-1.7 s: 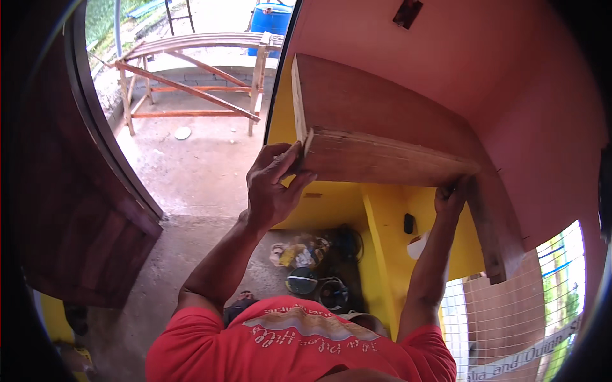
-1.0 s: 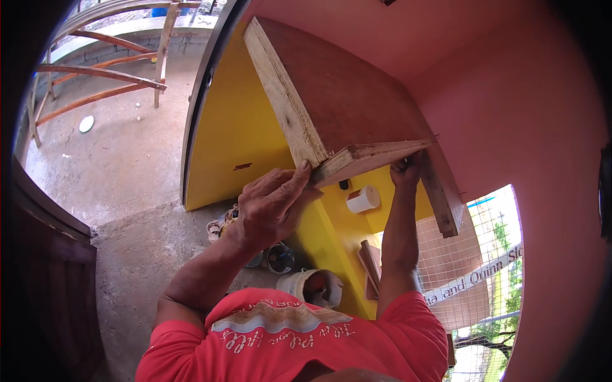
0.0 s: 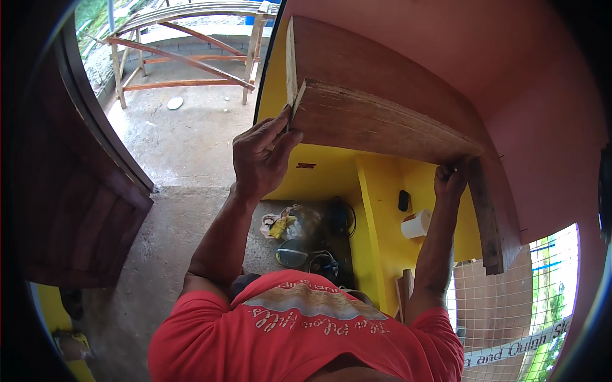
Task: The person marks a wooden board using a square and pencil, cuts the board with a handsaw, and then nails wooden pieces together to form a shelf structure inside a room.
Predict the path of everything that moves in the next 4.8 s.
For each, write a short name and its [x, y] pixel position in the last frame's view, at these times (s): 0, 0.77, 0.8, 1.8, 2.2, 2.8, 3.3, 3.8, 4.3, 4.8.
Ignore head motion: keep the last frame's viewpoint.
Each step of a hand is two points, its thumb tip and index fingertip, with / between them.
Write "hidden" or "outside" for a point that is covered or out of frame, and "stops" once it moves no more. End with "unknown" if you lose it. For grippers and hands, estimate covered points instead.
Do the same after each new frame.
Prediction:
short reddish plywood board: [384, 124] [381, 129] [376, 128] [386, 127] [386, 127] [399, 128] [401, 129] [400, 125] [401, 120] [392, 110]
left hand: [297, 133]/[290, 107] [276, 129]/[273, 113] [279, 129]/[278, 112] [297, 129]/[288, 103] [300, 128]/[292, 101] [283, 112]/[267, 101] [269, 108]/[256, 105] [272, 111]/[254, 107] [272, 106]/[253, 99] [245, 99]/[234, 93]
right hand: [472, 156]/[463, 151] [464, 156]/[455, 152] [463, 158]/[454, 153] [470, 154]/[462, 147] [472, 156]/[461, 148] [460, 149]/[452, 147] [463, 149]/[454, 145] [460, 149]/[454, 144] [458, 148]/[454, 139] [445, 145]/[440, 135]

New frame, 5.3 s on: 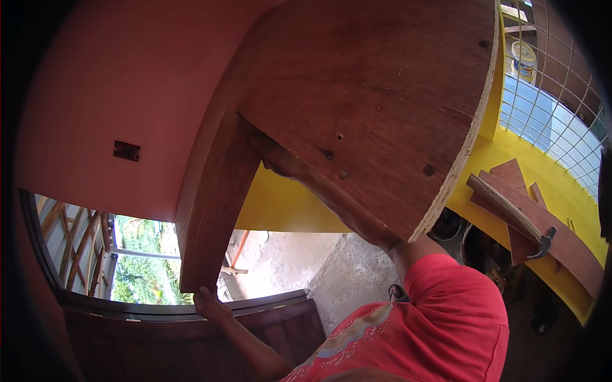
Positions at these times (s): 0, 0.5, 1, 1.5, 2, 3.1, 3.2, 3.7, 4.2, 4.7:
short reddish plywood board: [218, 199] [218, 199] [216, 198] [233, 207] [323, 238] [430, 234] [472, 228] [530, 171] [528, 176] [528, 176]
left hand: [201, 287]/[202, 286] [200, 287]/[202, 286] [201, 286]/[201, 285] [211, 294]/[210, 291] [282, 295]/[280, 292] [351, 258]/[348, 263] [394, 237]/[392, 233] [396, 288]/[397, 272] [379, 301]/[376, 290] [377, 301]/[373, 291]
right hand: [261, 129]/[261, 115] [257, 138]/[256, 121] [253, 140]/[248, 123] [272, 160]/[265, 147] [369, 192]/[362, 181] [447, 240]/[445, 232] [484, 235]/[479, 229] [541, 169]/[536, 168] [530, 184]/[529, 184] [451, 183]/[450, 179]

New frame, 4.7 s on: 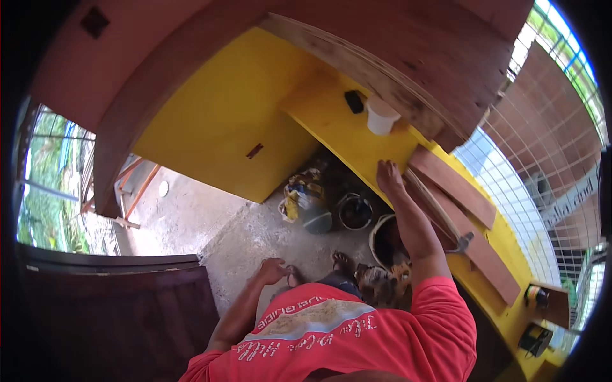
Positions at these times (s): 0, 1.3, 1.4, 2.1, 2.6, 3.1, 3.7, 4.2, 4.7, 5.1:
left hand: [288, 272]/[282, 262] [247, 325]/[246, 320] [243, 318]/[242, 313] [191, 296]/[195, 301] [154, 238]/[157, 241] [149, 195]/[150, 200] [188, 93]/[189, 93] [212, 68]/[212, 70] [242, 35]/[242, 38] [266, 11]/[265, 13]
right hand: [379, 171]/[378, 168] [314, 251]/[315, 247] [307, 250]/[311, 245] [221, 230]/[227, 228] [193, 203]/[198, 203] [206, 170]/[209, 172] [205, 113]/[209, 115] [234, 105]/[234, 109] [287, 42]/[289, 46] [278, 49]/[278, 51]

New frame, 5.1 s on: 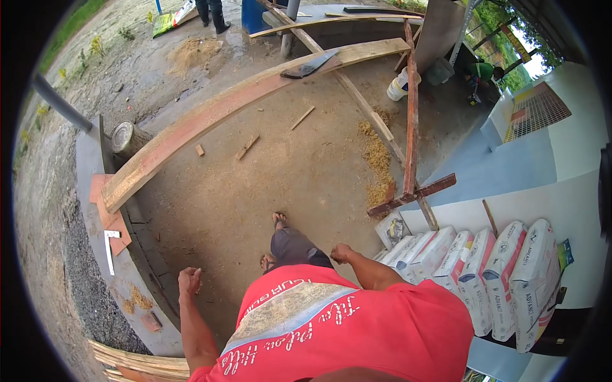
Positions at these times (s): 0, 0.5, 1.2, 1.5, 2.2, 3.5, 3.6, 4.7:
stacked pair of reddish plywood boards: [143, 375] [143, 375] [143, 375] [143, 375] [143, 375] [146, 364] [135, 351] [124, 303]
left hand: [201, 272]/[200, 276] [213, 243]/[213, 248] [236, 317]/[241, 318] [248, 324]/[254, 323] outside [187, 371]/[189, 370] [183, 367]/[185, 365] [155, 349]/[156, 346]
right hand: [335, 259]/[336, 259] [284, 138]/[284, 139] [207, 209]/[209, 208] [180, 223]/[183, 221] [148, 326]/[149, 321] [154, 354]/[159, 351] [150, 344]/[156, 341] [134, 307]/[139, 303]

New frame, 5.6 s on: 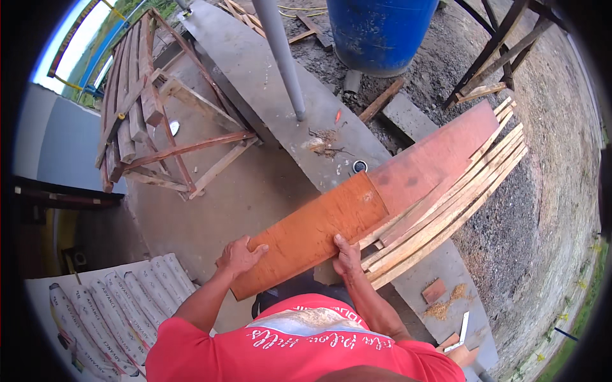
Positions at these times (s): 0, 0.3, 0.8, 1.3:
stacked pair of reddish plywood boards: [368, 199] [286, 198] [252, 291] [215, 242]
left hand: [261, 246]/[246, 248] [217, 266]/[206, 276] [207, 356]/[201, 364] [220, 328]/[222, 340]
right hand: [339, 237]/[345, 223] [285, 245]/[282, 232] [274, 306]/[272, 304] [236, 244]/[237, 247]

